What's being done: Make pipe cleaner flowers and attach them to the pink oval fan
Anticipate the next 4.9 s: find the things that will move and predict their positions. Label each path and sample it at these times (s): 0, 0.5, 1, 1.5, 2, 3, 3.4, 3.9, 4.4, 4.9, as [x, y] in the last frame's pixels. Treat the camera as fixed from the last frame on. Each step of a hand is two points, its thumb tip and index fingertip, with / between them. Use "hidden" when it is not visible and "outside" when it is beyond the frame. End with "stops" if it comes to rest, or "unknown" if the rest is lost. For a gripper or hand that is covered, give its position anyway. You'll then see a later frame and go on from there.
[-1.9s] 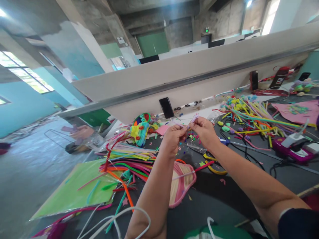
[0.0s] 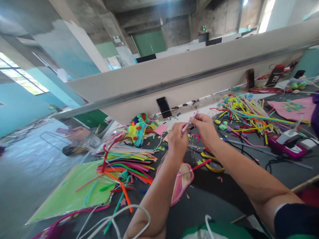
left hand: [187, 126]/[188, 125] [188, 126]/[185, 129] [185, 128]/[187, 126] [186, 127]/[188, 125] [183, 124]/[182, 126] [186, 127]/[187, 125] [188, 127]/[189, 127] [186, 129]/[188, 125] [189, 129]/[190, 130] [187, 127]/[187, 125]

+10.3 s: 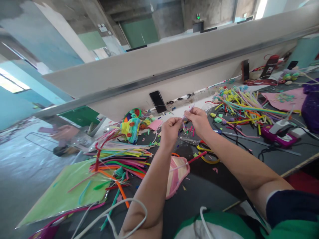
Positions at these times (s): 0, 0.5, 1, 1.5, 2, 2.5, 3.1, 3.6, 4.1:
left hand: [182, 120]/[183, 122] [183, 122]/[185, 119] [183, 122]/[184, 118] [181, 119]/[181, 121] [182, 120]/[178, 116] [181, 122]/[181, 120] [184, 125]/[180, 130] [187, 124]/[183, 117] [185, 124]/[185, 125]
right hand: [184, 112]/[188, 117] [186, 111]/[191, 117] [186, 111]/[191, 116] [184, 111]/[189, 117] [189, 108]/[193, 114] [186, 112]/[190, 118] [182, 114]/[187, 118] [186, 110]/[191, 116] [186, 113]/[189, 118]

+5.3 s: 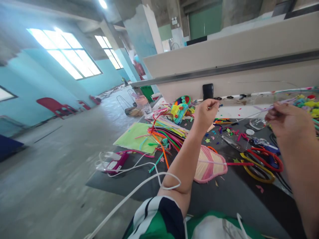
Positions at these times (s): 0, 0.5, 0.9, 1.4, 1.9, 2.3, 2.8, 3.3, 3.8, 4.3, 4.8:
thin wire wrapped with lilac pipe cleaner: [269, 108] [271, 107] [273, 106] [275, 105] [275, 105] [276, 103] [271, 106] [266, 106] [255, 110] [251, 111] [250, 109]
left hand: [219, 103]/[220, 103] [180, 121]/[181, 121] [179, 128]/[180, 127] [181, 130]/[183, 130] [183, 130]/[182, 130] [184, 126]/[184, 127] [190, 81]/[187, 80] [236, 105]/[243, 100] [243, 123]/[246, 119] [243, 122]/[242, 126] [238, 120]/[239, 122]

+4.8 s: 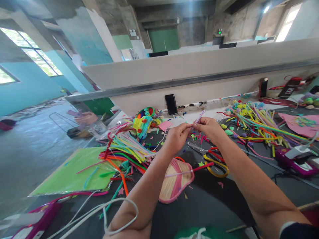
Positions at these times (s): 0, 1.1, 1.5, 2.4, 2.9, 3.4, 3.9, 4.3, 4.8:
lilac pipe cleaner: [190, 129] [188, 142] [193, 131] [189, 133] [182, 146] [180, 149] [191, 155] [190, 133] [184, 155]
left hand: [191, 129]/[193, 131] [194, 129]/[190, 133] [193, 130]/[194, 129] [191, 130]/[189, 132] [193, 130]/[192, 137] [194, 132]/[192, 139] [200, 141]/[196, 145] [191, 130]/[190, 125] [196, 133]/[193, 139]
right hand: [191, 125]/[194, 127] [191, 125]/[192, 129] [195, 122]/[196, 126] [191, 127]/[192, 128] [194, 128]/[193, 129] [193, 131]/[194, 129] [197, 134]/[197, 133] [194, 123]/[195, 124] [191, 128]/[194, 130]

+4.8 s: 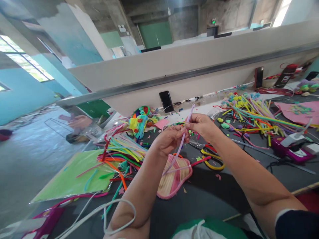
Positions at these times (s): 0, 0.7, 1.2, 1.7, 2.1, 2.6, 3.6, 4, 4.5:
lilac pipe cleaner: [177, 152] [186, 128] [183, 136] [184, 135] [186, 125] [185, 127] [188, 127] [187, 128] [178, 147]
left hand: [188, 129]/[186, 135] [185, 128]/[185, 129] [186, 131]/[183, 136] [189, 129]/[185, 136] [188, 127]/[187, 124] [188, 127]/[187, 133] [186, 129]/[187, 128] [186, 129]/[187, 130] [189, 128]/[188, 133]
right hand: [183, 124]/[187, 125] [186, 123]/[190, 126] [184, 127]/[188, 128] [183, 126]/[189, 128] [187, 120]/[191, 124] stops

